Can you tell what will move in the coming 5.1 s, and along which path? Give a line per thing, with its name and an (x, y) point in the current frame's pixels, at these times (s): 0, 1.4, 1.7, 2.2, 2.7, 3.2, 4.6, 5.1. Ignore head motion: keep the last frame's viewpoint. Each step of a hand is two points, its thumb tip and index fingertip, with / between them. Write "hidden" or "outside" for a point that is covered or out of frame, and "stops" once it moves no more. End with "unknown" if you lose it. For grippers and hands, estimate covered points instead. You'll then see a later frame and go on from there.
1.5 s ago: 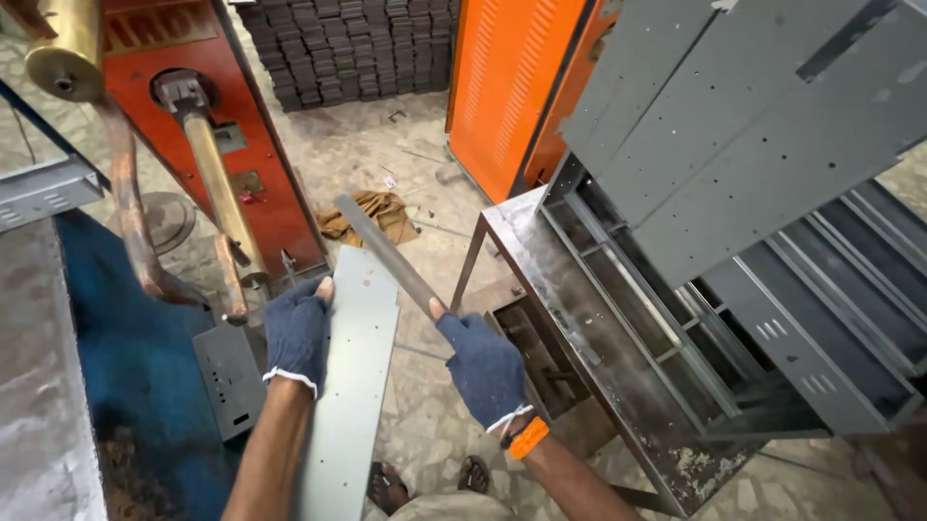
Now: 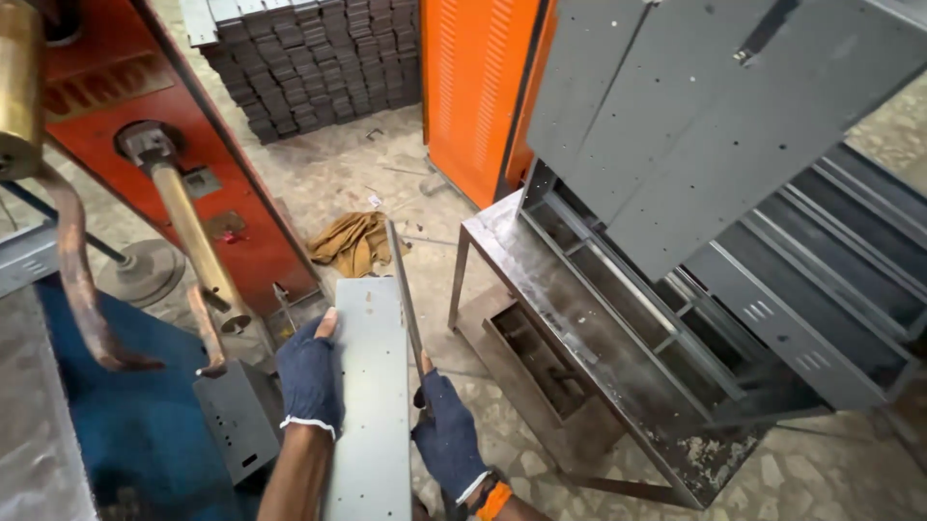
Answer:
gray sheet-metal frame with keyhole slots: (369, 398) (407, 446) (466, 479) outside outside outside (866, 175) (847, 183)
flat metal file with dark handle: (410, 321) (576, 275) stops
left hand: (331, 315)/(338, 315) (400, 390)/(395, 394) (474, 430)/(468, 429) outside/(657, 508) outside outside/(866, 519) (819, 196)/(808, 150) (791, 208)/(825, 161)
right hand: (429, 423)/(430, 356) (449, 424)/(441, 387) (485, 458)/(488, 442) unknown

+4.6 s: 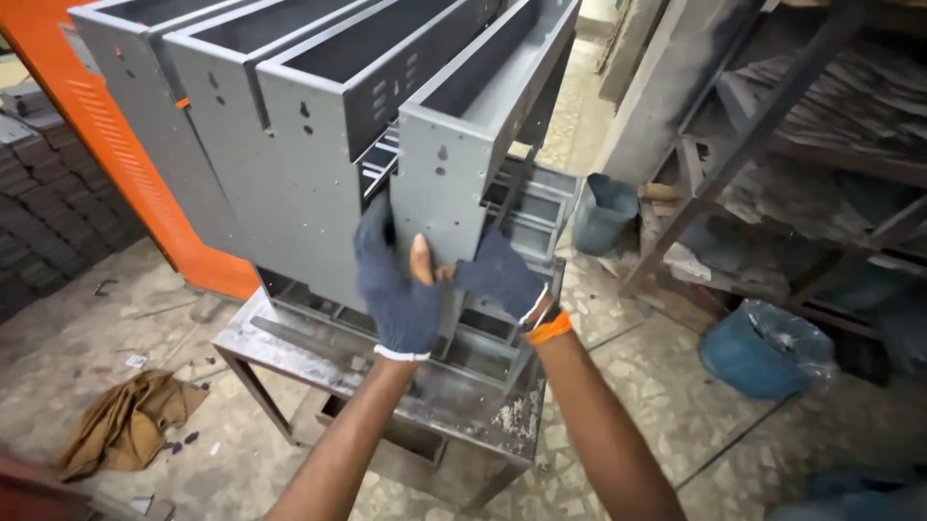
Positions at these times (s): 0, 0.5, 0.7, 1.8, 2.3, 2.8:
gray sheet-metal frame with keyhole slots: (452, 195) (450, 203) (449, 207) (439, 207) (421, 212) (422, 210)
left hand: (413, 236)/(384, 205) (417, 245)/(408, 204) (402, 243)/(398, 211) (422, 323)/(364, 279) (427, 326)/(361, 276) (425, 331)/(366, 278)
right hand: (439, 274)/(435, 229) (440, 279)/(441, 226) (440, 271)/(440, 216) (434, 271)/(434, 244) (416, 286)/(420, 254) (420, 295)/(421, 266)

